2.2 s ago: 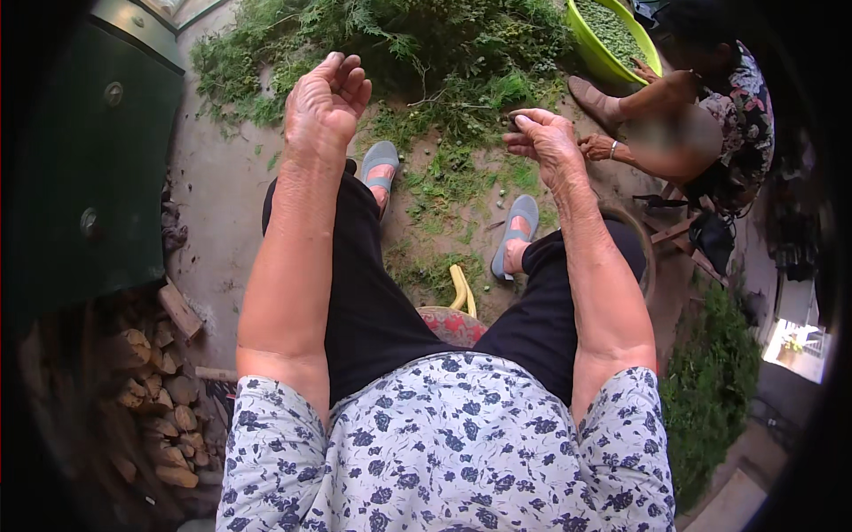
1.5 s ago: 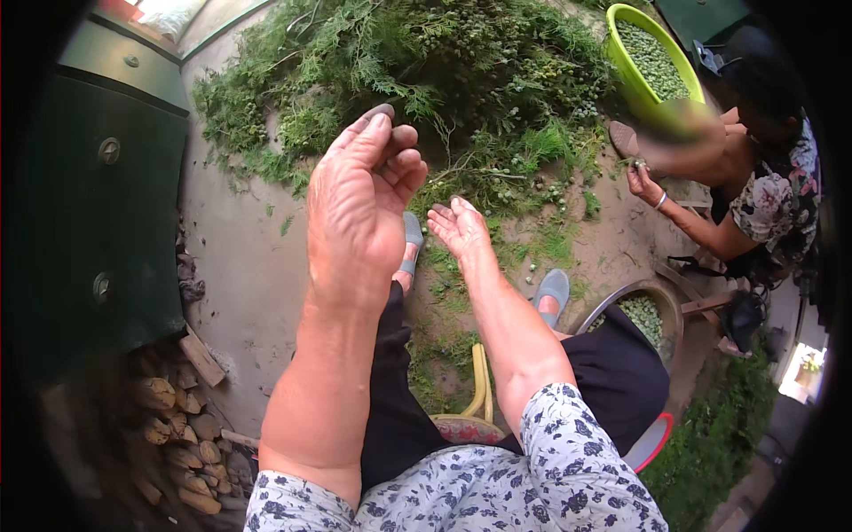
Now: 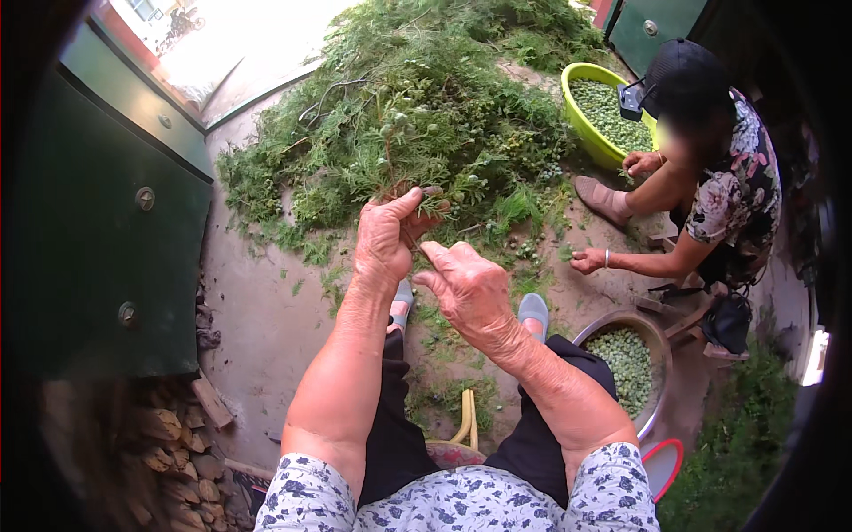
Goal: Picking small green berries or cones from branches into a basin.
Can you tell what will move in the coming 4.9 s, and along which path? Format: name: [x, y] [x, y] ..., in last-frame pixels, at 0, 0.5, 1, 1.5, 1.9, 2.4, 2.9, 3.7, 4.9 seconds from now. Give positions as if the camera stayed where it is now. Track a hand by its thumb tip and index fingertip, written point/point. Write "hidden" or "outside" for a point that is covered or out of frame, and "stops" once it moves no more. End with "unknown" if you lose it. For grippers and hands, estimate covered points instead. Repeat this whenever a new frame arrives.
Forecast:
green cypress sprig with cones: [406, 166] [432, 176] [445, 185] [447, 183] [446, 179] [434, 173] [445, 184] [391, 166] [349, 159]
left hand: [418, 189]/[417, 188] [439, 181]/[452, 187] [482, 212]/[477, 206] [480, 199]/[478, 199] [476, 197]/[473, 202] [459, 198]/[454, 207] [479, 198]/[483, 198] [412, 161]/[414, 183] [338, 155]/[359, 182]
right hand: [432, 272]/[434, 246] [498, 213]/[495, 187] [489, 208]/[488, 179] [501, 204]/[503, 182] [496, 202]/[495, 188] [513, 185]/[501, 179] [488, 196]/[486, 193] [517, 180]/[503, 181] [525, 180]/[512, 194]

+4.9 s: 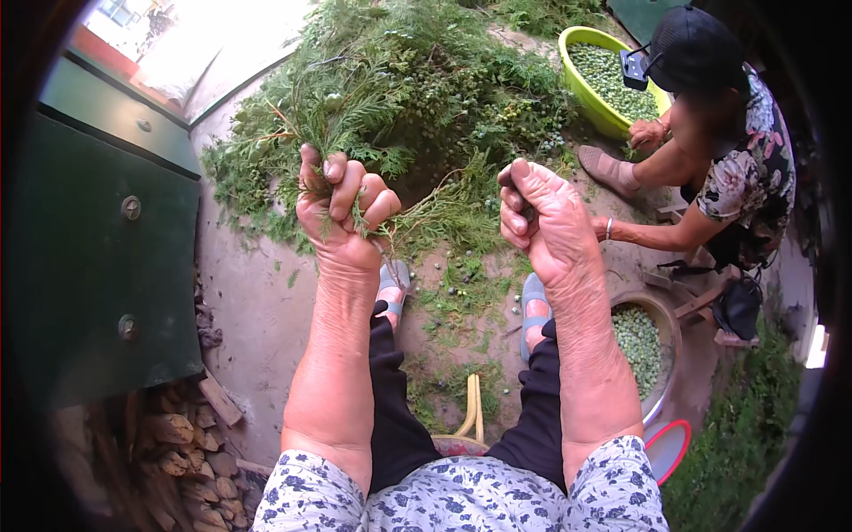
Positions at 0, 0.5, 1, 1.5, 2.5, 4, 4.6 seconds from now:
green cypress sprig with cones: [329, 144] [322, 142] [361, 131] [335, 131] [444, 152] [453, 178] [452, 204]
handful of small green cones: hidden hidden hidden [487, 222] hidden [537, 197] hidden
left hand: [302, 148]/[326, 179] [295, 150]/[315, 180] [344, 149]/[373, 190] [307, 151]/[334, 185] [448, 169]/[461, 190] [468, 192]/[473, 192] [458, 214]/[455, 203]
right hand: [524, 162]/[509, 178] [482, 162]/[462, 182] [522, 154]/[509, 166] [474, 178]/[467, 203] [503, 168]/[511, 156] [541, 150]/[528, 150] [471, 198]/[478, 183]

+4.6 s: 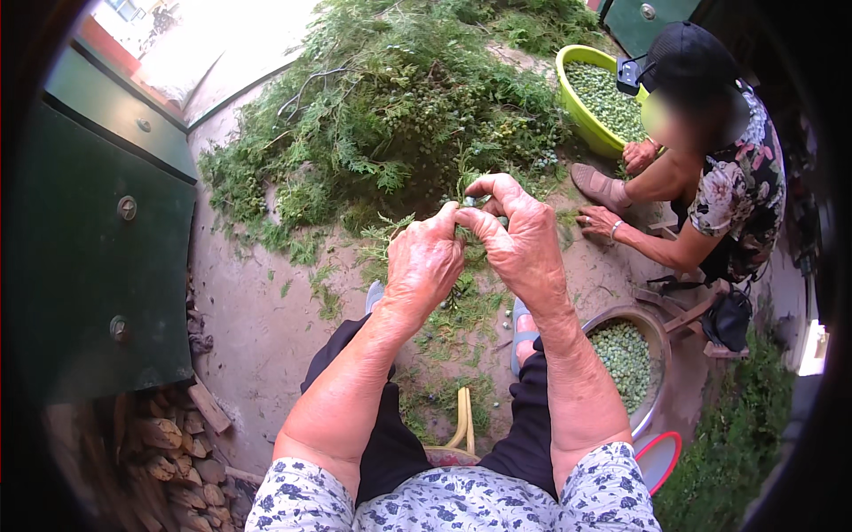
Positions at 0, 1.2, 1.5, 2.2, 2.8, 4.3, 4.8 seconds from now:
green cypress sprig with cones: [450, 219] [451, 203] [451, 201] [460, 224] [454, 216] [442, 209] [435, 203]
left hand: [455, 229]/[452, 218] [455, 213]/[468, 208] [460, 211]/[467, 217] [455, 239]/[466, 229] [450, 221]/[456, 226] [434, 221]/[438, 215] [422, 204]/[430, 207]
right hand: [469, 213]/[476, 199] [512, 183]/[504, 180] [507, 190]/[504, 193] [513, 216]/[502, 214] [533, 180]/[530, 173] [496, 229]/[483, 213] [526, 193]/[523, 185]

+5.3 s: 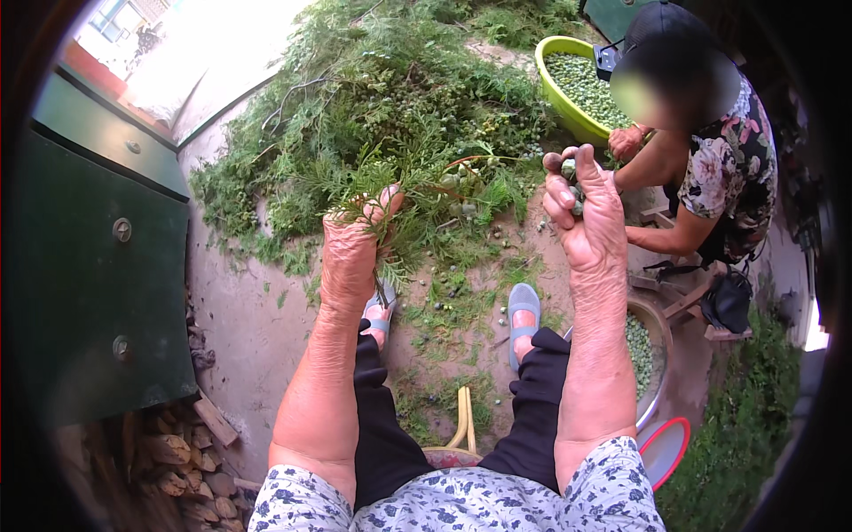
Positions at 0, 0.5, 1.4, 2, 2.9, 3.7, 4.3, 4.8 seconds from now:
green cypress sprig with cones: [410, 197] [414, 189] [392, 188] [394, 189] [406, 201] [383, 199] [406, 270] [438, 373]
handful of small green cones: [572, 189] [543, 205] [492, 233] [481, 224] hidden [517, 228] [614, 326] [649, 399]
left hand: [380, 193]/[394, 188] [414, 197]/[418, 197] [379, 179]/[392, 189] [389, 179]/[402, 194] [405, 200]/[410, 201] [374, 194]/[378, 211] [373, 286]/[402, 292] [396, 394]/[415, 398]
right hand: [587, 150]/[567, 154] [463, 194]/[464, 185] [469, 191]/[465, 191] [483, 190]/[462, 190] [470, 223]/[485, 209] [516, 200]/[503, 207] [633, 302]/[622, 303] [685, 400]/[664, 381]

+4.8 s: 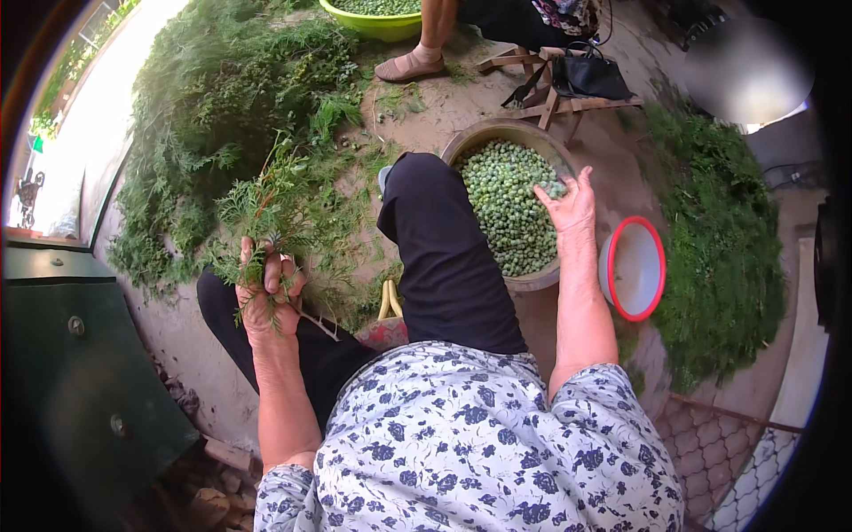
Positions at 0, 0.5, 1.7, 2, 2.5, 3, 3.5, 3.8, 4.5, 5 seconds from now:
green cypress sprig with cones: [266, 215] [270, 230] [325, 240] [321, 254] [322, 255] [321, 257] [317, 246] [316, 244] [314, 256] [302, 272]
left hand: [243, 249]/[263, 248] [252, 254]/[275, 257] [332, 251]/[309, 236] [325, 253]/[324, 251] [323, 254]/[318, 273] [310, 253]/[306, 267] [310, 243]/[302, 264] [313, 247]/[316, 251] [307, 248]/[307, 240] [284, 258]/[292, 252]
right hand: [589, 166]/[561, 168] [582, 160]/[574, 157] [333, 248]/[340, 243] [333, 261]/[332, 247] [327, 255]/[327, 242] [354, 195]/[347, 196] [336, 215]/[328, 212] [319, 235]/[314, 227] [332, 220]/[330, 223] [321, 254]/[319, 244]

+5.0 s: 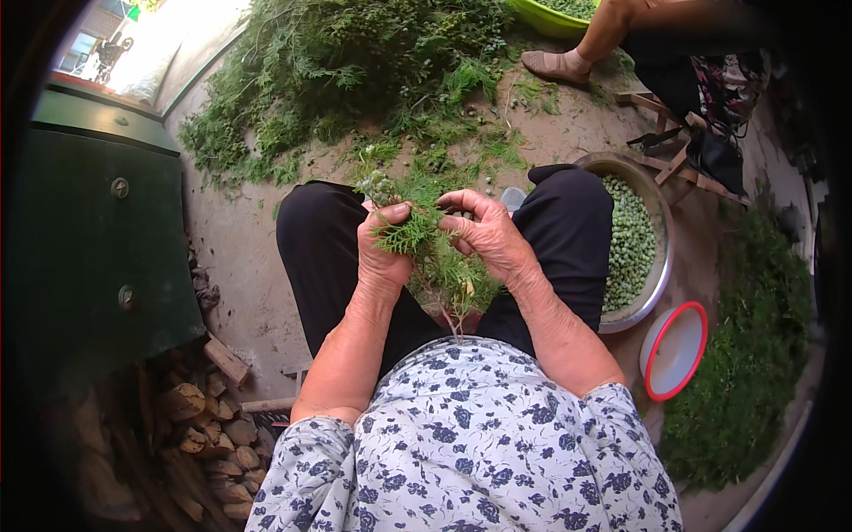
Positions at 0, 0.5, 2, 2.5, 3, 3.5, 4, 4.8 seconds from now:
green cypress sprig with cones: [413, 229] [426, 223] [412, 195] [421, 199] [427, 210] [428, 205] [428, 214] [425, 225]
left hand: [399, 207]/[409, 205] [419, 201]/[427, 198] [417, 188]/[411, 177] [430, 207]/[423, 191] [432, 213]/[422, 188] [434, 209]/[430, 206] [437, 217]/[431, 211] [426, 216]/[427, 217]
right hand: [442, 220]/[439, 207] [456, 222]/[455, 201] [636, 168]/[638, 153] [435, 207]/[436, 185] [450, 204]/[454, 200] [444, 210]/[448, 188] [442, 211]/[445, 194] [463, 184]/[455, 176]

